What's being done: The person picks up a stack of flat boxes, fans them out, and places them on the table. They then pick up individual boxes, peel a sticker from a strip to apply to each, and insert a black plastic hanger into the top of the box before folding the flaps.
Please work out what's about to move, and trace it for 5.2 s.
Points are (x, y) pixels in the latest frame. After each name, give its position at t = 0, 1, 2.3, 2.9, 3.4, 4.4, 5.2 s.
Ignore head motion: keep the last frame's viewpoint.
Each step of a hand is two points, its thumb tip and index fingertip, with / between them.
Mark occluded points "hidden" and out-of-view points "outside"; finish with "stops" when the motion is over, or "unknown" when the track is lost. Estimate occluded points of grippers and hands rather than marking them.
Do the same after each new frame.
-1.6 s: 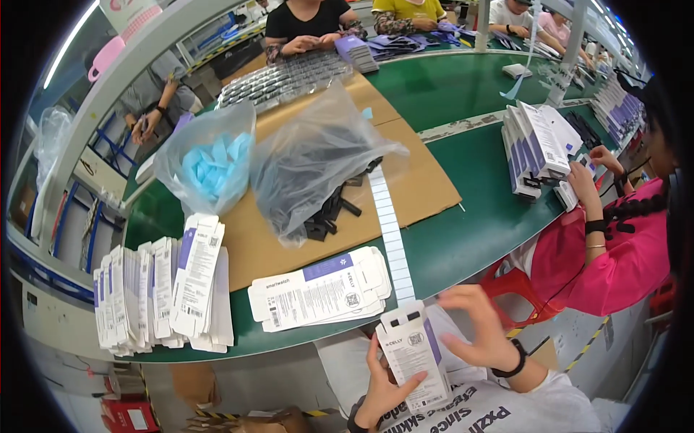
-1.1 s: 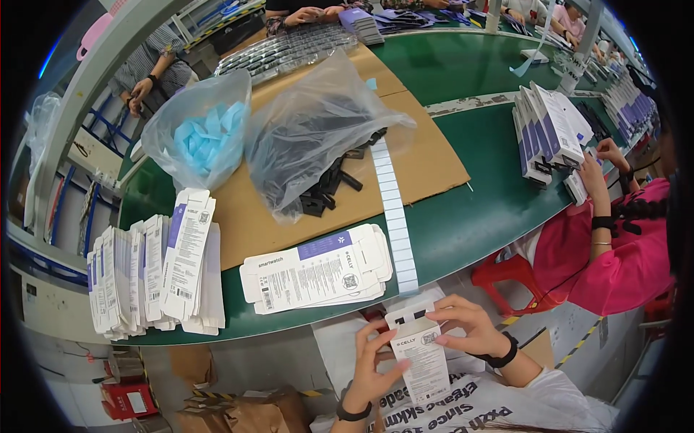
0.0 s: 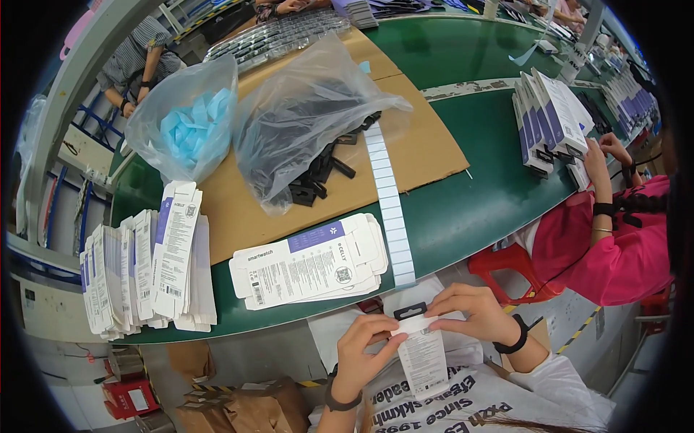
white and purple smartwatch box: (423, 355) (424, 355) (468, 162) (475, 172) stops
white and purple smartwatch box: (307, 261) (307, 261) (313, 262) (305, 255) (322, 261) (343, 276) (315, 313)
black plastic hanger: hidden hidden hidden (364, 158) (351, 224) (368, 246) (327, 278)
left hand: (403, 336)/(398, 324) (408, 341)/(402, 325) (316, 308)/(298, 240) (313, 305)/(265, 245) (336, 309)/(288, 270) (343, 316)/(302, 278) (337, 328)/(311, 305)
right hand: (435, 330)/(430, 315) (436, 320)/(428, 313) (450, 185)/(449, 130) (376, 168)/(377, 159) (364, 233)/(362, 225) (375, 260)/(358, 237) (413, 293)/(420, 274)

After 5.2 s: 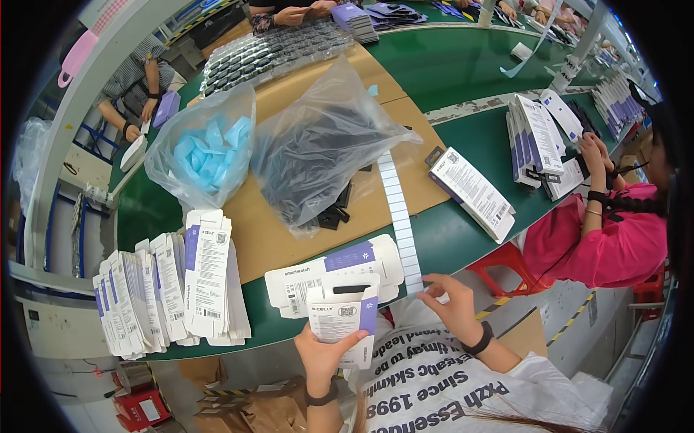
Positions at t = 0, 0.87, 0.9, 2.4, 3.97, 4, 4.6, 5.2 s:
white and purple smartwatch box: (343, 319) (355, 317) (355, 317) (380, 304) (410, 326) stops
black plastic hanger: (350, 289) (364, 285) (364, 285) (374, 264) (397, 288) (398, 289) (396, 287) (397, 293)
left hand: (362, 331)/(338, 313) (373, 329)/(351, 315) (373, 329)/(351, 314) (392, 315)/(370, 297) (394, 315)/(393, 302) (394, 315)/(393, 302) (389, 305)/(387, 301) (394, 325)/(388, 306)
right hand: (422, 296)/(427, 280) (430, 302)/(432, 298) (430, 303)/(433, 300) (404, 283)/(401, 249) (423, 301)/(415, 288) (423, 302)/(415, 289) (419, 296)/(415, 287) (422, 310)/(413, 297)

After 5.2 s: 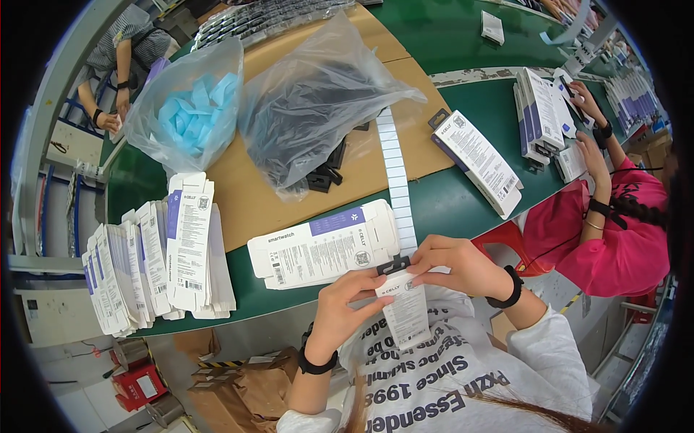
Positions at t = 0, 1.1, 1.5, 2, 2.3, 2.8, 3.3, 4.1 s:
white and purple smartwatch box: (406, 309) (499, 140) stops
white and purple smartwatch box: (322, 245) (332, 244) (332, 241) (331, 228) (332, 230) (343, 236) (353, 235) (359, 245)
black plastic hanger: hidden hidden hidden (357, 139) (368, 165) (361, 202) (370, 203) (377, 215)
left hand: (389, 301)/(383, 279) (338, 281)/(321, 220) (341, 279)/(313, 221) (336, 268)/(290, 219) (335, 269)/(290, 240) (349, 275)/(305, 247) (353, 274)/(310, 246) (360, 277)/(322, 248)
right hand: (419, 286)/(411, 271) (384, 190)/(371, 165) (347, 171)/(344, 161) (368, 167)/(363, 155) (373, 169)/(374, 166) (371, 208)/(372, 204) (375, 209)/(364, 182) (384, 229)/(368, 202)

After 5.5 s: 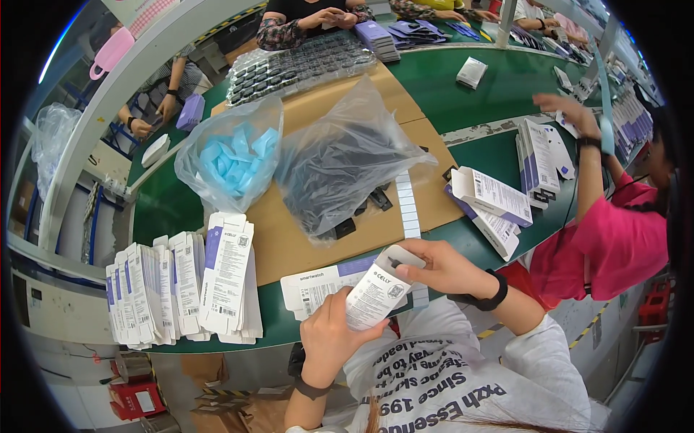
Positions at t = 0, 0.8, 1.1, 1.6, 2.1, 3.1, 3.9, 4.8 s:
white and purple smartwatch box: (380, 290) (383, 293) (338, 325) (359, 321) (367, 317) (394, 307) (406, 319) (406, 340)
black plastic hanger: (399, 263) (406, 270) (342, 293) (362, 295) (372, 290) (407, 284) (404, 284) (391, 302)
left hand: (382, 321)/(348, 292) (389, 323)/(352, 303) (360, 328)/(337, 313) (376, 329)/(357, 317) (384, 328)/(363, 316) (409, 327)/(383, 320) (411, 335)/(378, 309) (388, 327)/(384, 315)
right hand: (399, 275)/(390, 257) (408, 273)/(398, 255) (428, 304)/(425, 295) (424, 308)/(424, 297) (437, 309)/(438, 306) (413, 281)/(413, 264) (419, 307)/(424, 267) (418, 324)/(406, 300)

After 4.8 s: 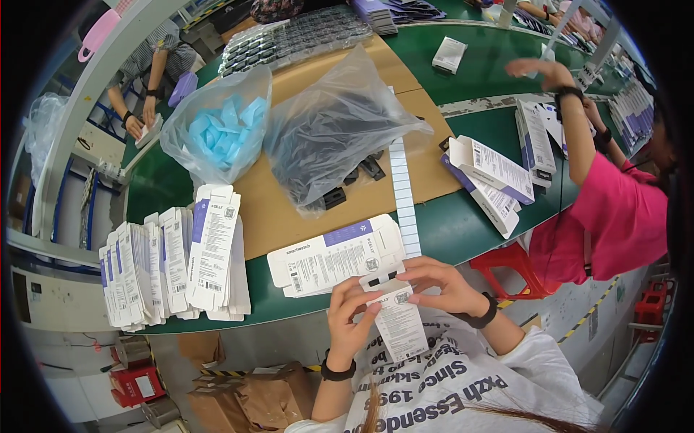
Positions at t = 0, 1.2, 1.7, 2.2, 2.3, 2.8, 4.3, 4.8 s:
white and purple smartwatch box: (398, 319) (395, 320) (395, 319) (394, 323) (395, 323) (407, 280) (493, 135) (493, 135)
white and purple smartwatch box: (335, 254) (335, 254) (335, 254) (335, 254) (335, 254) (335, 254) (347, 248) (352, 251)
black plastic hanger: (383, 278) (388, 281) (386, 277) (386, 285) (387, 288) (367, 251) hidden hidden
black plastic hanger: hidden hidden hidden hidden hidden hidden (385, 204) (386, 219)
left hand: (380, 305)/(376, 292) (381, 302)/(375, 292) (376, 295)/(373, 290) (382, 316)/(374, 302) (382, 318)/(375, 304) (378, 286)/(371, 265) (348, 286)/(314, 248) (357, 284)/(321, 256)
right hand: (411, 302)/(398, 276) (412, 296)/(406, 285) (404, 283)/(407, 278) (408, 304)/(400, 291) (410, 307)/(402, 292) (406, 336)/(404, 278) (390, 213)/(393, 206) (392, 231)/(399, 227)

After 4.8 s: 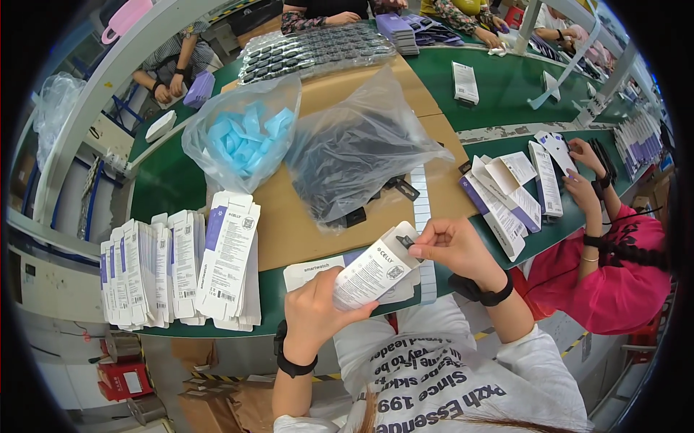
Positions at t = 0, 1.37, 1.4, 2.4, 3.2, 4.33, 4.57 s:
white and purple smartwatch box: (374, 271) (360, 286) (354, 289) (394, 315) (401, 315) (407, 337) (406, 337)
black plastic hanger: (407, 241) (376, 253) (367, 256) (407, 280) (412, 283) (396, 300) (395, 297)
left hand: (374, 302)/(341, 273) (376, 307)/(346, 290) (371, 307)/(343, 292) (400, 321)/(379, 310) (405, 327)/(385, 316) (388, 322)/(383, 314) (389, 320)/(382, 308)
right hand: (411, 253)/(418, 249) (434, 274)/(431, 262) (435, 284)/(433, 273) (428, 288)/(434, 281) (421, 287)/(421, 273) (421, 316)/(415, 302) (414, 314)/(410, 302)

